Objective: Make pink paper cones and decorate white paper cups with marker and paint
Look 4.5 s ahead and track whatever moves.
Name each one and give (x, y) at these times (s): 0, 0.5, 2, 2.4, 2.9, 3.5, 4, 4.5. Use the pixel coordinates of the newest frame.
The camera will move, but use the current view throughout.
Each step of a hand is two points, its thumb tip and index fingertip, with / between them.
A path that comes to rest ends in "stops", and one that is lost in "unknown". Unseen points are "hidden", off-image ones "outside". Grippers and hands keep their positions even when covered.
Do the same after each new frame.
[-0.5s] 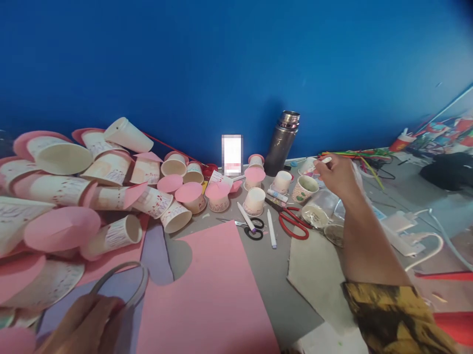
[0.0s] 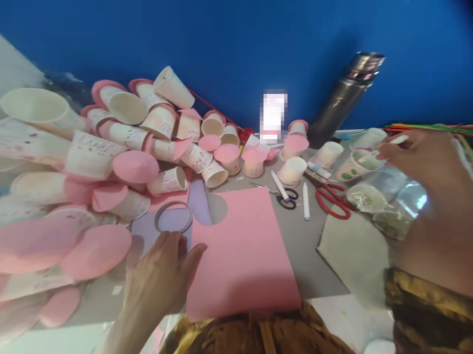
white marker pen: (392, 145) (369, 152) stops
pink paper sheet: (242, 254) (242, 254) (109, 254) (160, 218) (199, 189) (207, 193) (239, 162) (198, 146)
black-handled scissors: (279, 195) (279, 195) (284, 210) (320, 180) (312, 187) (288, 182) (301, 205) (275, 173)
left hand: (191, 244)/(182, 251) (201, 248)/(187, 253) (57, 215)/(38, 208) unknown
right hand: (371, 147)/(380, 155) (345, 177)/(344, 185) (295, 216)/(295, 218) (325, 195)/(300, 202) (297, 210)/(289, 203) (268, 198)/(275, 203) (276, 219)/(278, 217) (284, 179)/(260, 194)

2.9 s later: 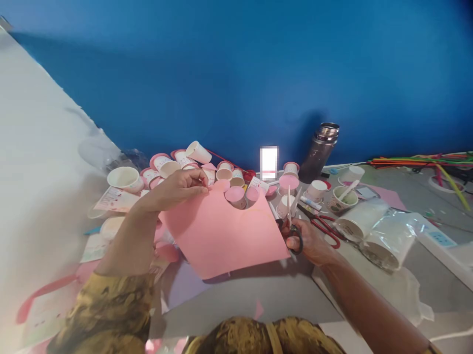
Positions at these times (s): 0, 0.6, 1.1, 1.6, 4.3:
pink paper sheet: (222, 231) (224, 229) (245, 205) (218, 198) (214, 205)
black-handled scissors: (290, 227) (278, 222) (284, 239) (266, 217) (258, 220)
left hand: (210, 192)/(205, 191) (240, 272)/(257, 275) (256, 251)/(258, 249) (238, 224)/(236, 224) (245, 227)/(244, 243)
right hand: (282, 243)/(282, 237) (266, 233)/(273, 236) (272, 249)/(275, 248) (273, 221)/(261, 230) (257, 230)/(263, 251)

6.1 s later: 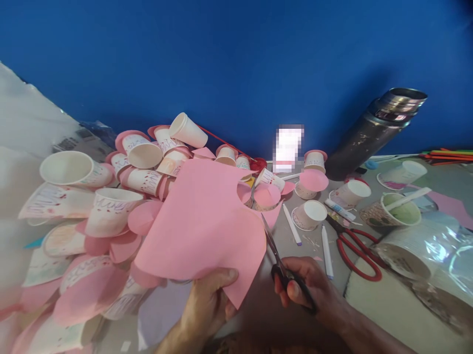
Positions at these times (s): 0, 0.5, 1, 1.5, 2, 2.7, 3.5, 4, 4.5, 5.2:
pink paper sheet: (205, 226) (207, 229) (204, 228) (198, 228) (199, 235) (198, 237) (196, 237) (190, 245) (223, 190) (232, 206)
black-handled scissors: (280, 265) (281, 267) (278, 268) (276, 276) (277, 282) (276, 285) (276, 286) (274, 292) (293, 278) (292, 265)
left hand: (236, 272)/(228, 307) (239, 278)/(228, 318) (235, 280)/(224, 317) (208, 255)/(201, 242) (208, 256)/(204, 240) (207, 262)/(199, 241) (203, 261)/(197, 241) (180, 267)/(183, 246) (218, 230)/(226, 228) (229, 228)/(234, 225)
right hand: (284, 287)/(278, 297) (285, 290)/(280, 300) (281, 287)/(286, 304) (269, 301)/(284, 311) (278, 311)/(282, 319) (272, 315)/(283, 322) (271, 318)/(287, 324) (275, 325)/(285, 332) (289, 301)/(300, 313) (294, 279)/(297, 297)

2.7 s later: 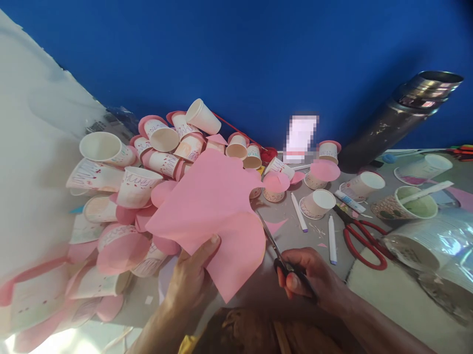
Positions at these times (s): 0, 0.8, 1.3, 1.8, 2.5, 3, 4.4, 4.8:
pink paper sheet: (211, 214) (209, 214) (204, 218) (235, 173) (242, 190) (243, 191) hidden (241, 197)
black-handled scissors: (281, 259) (280, 260) (278, 265) (297, 255) (297, 245) (297, 244) (295, 255) (293, 257)
left hand: (219, 235)/(211, 219) (216, 233)/(209, 219) (197, 234)/(198, 220) (229, 208)/(236, 209) (239, 208)/(243, 207) (239, 210)/(242, 209) unknown
right hand: (276, 279)/(286, 290) (275, 283)/(289, 292) (278, 290)/(287, 298) (293, 272)/(301, 286) (298, 254)/(299, 274) (298, 256)/(298, 274) (291, 268)/(305, 284) (289, 274)/(306, 286)

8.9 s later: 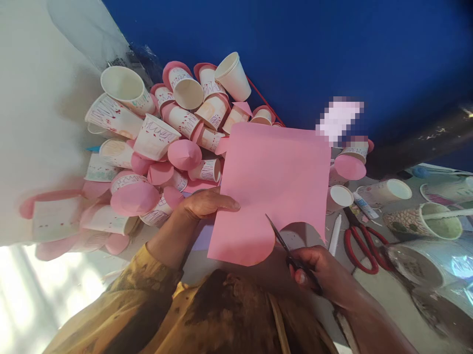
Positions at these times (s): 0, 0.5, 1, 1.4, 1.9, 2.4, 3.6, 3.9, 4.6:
pink paper sheet: (273, 189) (273, 193) (269, 198) (267, 198) (267, 197) (267, 204) (282, 183) (287, 182) (286, 177)
black-handled scissors: (290, 256) (289, 257) (289, 258) (288, 259) (287, 257) (288, 262) (294, 242) (291, 240) (290, 232)
left hand: (238, 208)/(241, 206) (240, 209)/(241, 204) (239, 210)/(242, 205) (238, 211)/(243, 206) (238, 212)/(241, 207) (243, 217)/(249, 212) (275, 251)/(271, 215) (265, 195)/(264, 195) (265, 194)/(266, 193)
right hand: (286, 278)/(300, 283) (288, 279)/(302, 282) (286, 280)/(304, 284) (285, 280)/(306, 283) (285, 279)/(305, 285) (283, 284)/(301, 291) (281, 249)/(293, 261) (281, 255)/(285, 261) (281, 246)/(283, 254)

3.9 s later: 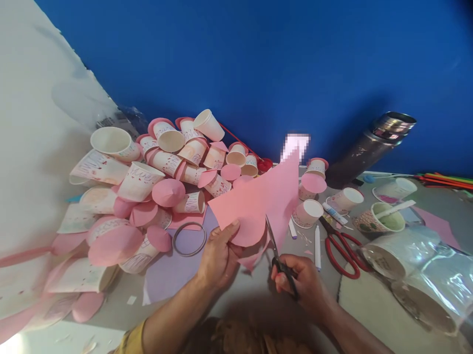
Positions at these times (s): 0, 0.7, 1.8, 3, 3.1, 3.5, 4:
pink paper sheet: (262, 205) (262, 201) (260, 208) (257, 213) (257, 213) (260, 216) (260, 219)
left hand: (245, 219)/(246, 219) (245, 218)/(248, 218) (242, 218)/(248, 224) (236, 221)/(239, 226) (236, 221)/(239, 227) (236, 222)/(239, 225) (238, 225)/(241, 229)
right hand: (270, 277)/(276, 283) (268, 267)/(273, 277) (264, 265)/(273, 277) (263, 272)/(274, 285) stops

